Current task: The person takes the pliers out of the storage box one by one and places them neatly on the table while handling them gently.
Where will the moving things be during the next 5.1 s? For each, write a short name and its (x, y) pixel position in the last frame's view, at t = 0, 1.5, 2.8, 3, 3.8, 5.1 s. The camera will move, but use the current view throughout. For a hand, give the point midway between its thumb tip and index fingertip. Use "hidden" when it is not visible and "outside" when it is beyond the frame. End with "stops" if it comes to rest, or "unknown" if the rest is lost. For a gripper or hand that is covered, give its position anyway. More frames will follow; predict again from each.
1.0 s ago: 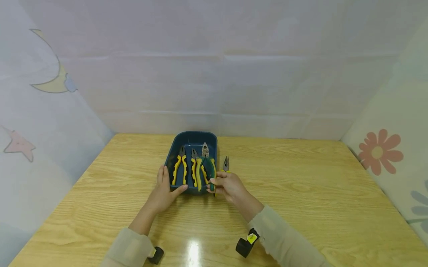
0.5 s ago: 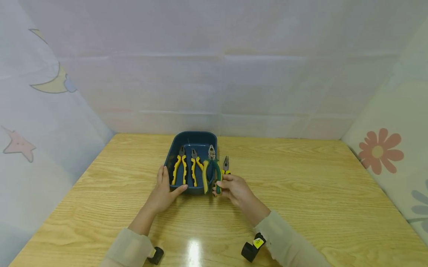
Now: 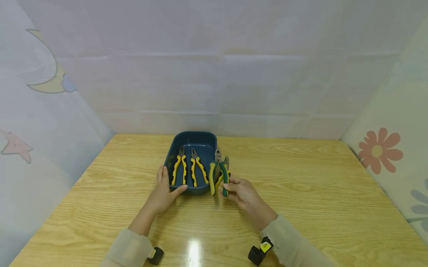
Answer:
green-handled pliers: (219, 168) (238, 171) (241, 171) stops
right hand: (228, 183) (247, 187) (251, 187) (252, 187) (252, 186) (252, 190)

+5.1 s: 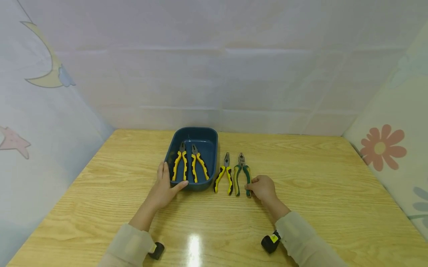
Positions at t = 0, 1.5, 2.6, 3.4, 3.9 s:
right hand: (253, 187) (252, 178) (231, 169) (216, 168) (210, 168)

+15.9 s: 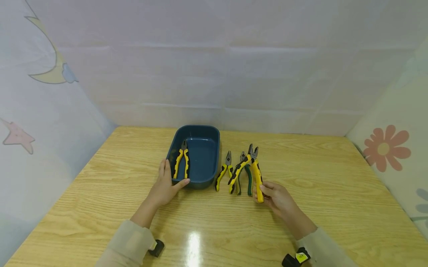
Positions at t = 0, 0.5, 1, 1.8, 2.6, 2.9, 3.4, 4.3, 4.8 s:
yellow and black cutting pliers: (251, 162) (260, 166) (266, 170) (274, 174) (274, 175) (274, 174) (272, 171) stops
right hand: (263, 186) (273, 190) (279, 193) (288, 198) (290, 196) (288, 194) stops

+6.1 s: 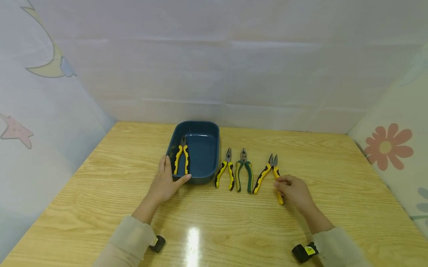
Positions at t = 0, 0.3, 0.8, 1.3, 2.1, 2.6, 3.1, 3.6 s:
right hand: (280, 182) (270, 181) (253, 177) (240, 175) (223, 166) (213, 163) (207, 161) (201, 160)

